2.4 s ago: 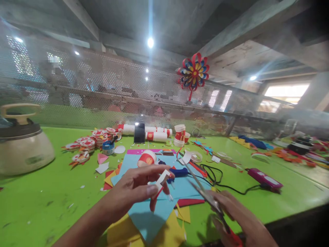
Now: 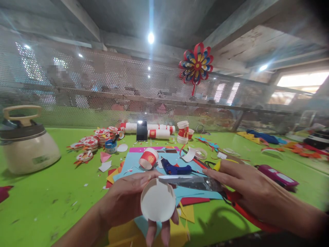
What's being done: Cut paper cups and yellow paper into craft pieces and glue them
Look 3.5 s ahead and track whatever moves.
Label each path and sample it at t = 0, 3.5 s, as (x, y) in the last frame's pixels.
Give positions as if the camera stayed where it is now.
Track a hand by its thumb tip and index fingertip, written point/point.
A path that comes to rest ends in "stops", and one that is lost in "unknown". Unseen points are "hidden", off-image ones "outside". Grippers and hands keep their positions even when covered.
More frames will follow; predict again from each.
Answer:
cut red-and-white paper cup base: (158, 200) (159, 170)
left hand: (152, 182)/(169, 192) (159, 179)/(162, 158)

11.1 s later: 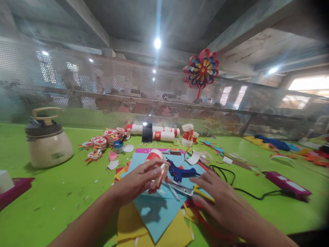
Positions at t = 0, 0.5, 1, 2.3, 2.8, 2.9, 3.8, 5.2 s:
scissors with red and yellow handles: (189, 192) (203, 192) stops
cut red-and-white paper cup base: (161, 175) (164, 178) (163, 177) (161, 180) (161, 183) (161, 182) (160, 178) (157, 168)
left hand: (162, 170)/(169, 166) (167, 178)/(173, 168) (162, 167)/(173, 173) (160, 165)/(166, 185) (161, 167)/(168, 188) (160, 166)/(169, 187) (159, 163)/(167, 183) (157, 159)/(164, 166)
right hand: (195, 195)/(188, 184) (166, 173)/(169, 184) (177, 187)/(189, 200) (173, 174)/(170, 182) (175, 171)/(176, 175) (177, 170)/(179, 175) (175, 171)/(180, 182) (164, 176)/(162, 176)

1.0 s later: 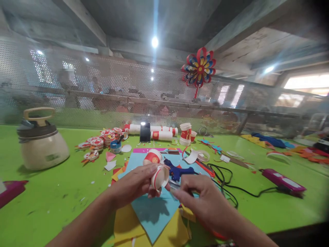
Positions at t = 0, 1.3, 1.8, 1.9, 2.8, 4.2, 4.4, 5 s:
cut red-and-white paper cup base: (160, 177) (159, 180) (158, 183) (158, 183) (158, 178) (155, 168) (154, 167) (157, 164)
left hand: (159, 167)/(170, 172) (158, 165)/(163, 185) (159, 167)/(165, 188) (158, 166)/(166, 188) (156, 163)/(164, 183) (154, 159)/(162, 166) (154, 158)/(161, 165) (155, 156)/(160, 159)
right hand: (174, 187)/(186, 200) (171, 173)/(167, 181) (173, 171)/(173, 175) (175, 169)/(177, 175) (172, 170)/(177, 182) (161, 176)/(159, 177) (162, 176)/(159, 168) (164, 172)/(162, 158)

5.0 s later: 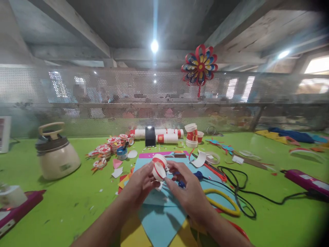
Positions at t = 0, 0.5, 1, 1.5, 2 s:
cut red-and-white paper cup base: (159, 171) (156, 169) (156, 172) (98, 166) hidden
left hand: (157, 163)/(163, 165) (163, 178)/(157, 155) (163, 178)/(160, 160) (107, 170)/(108, 160) unknown
right hand: (167, 180)/(164, 164) (169, 179)/(165, 169) (168, 176)/(165, 170) (167, 179)/(164, 173) (183, 174)/(177, 170)

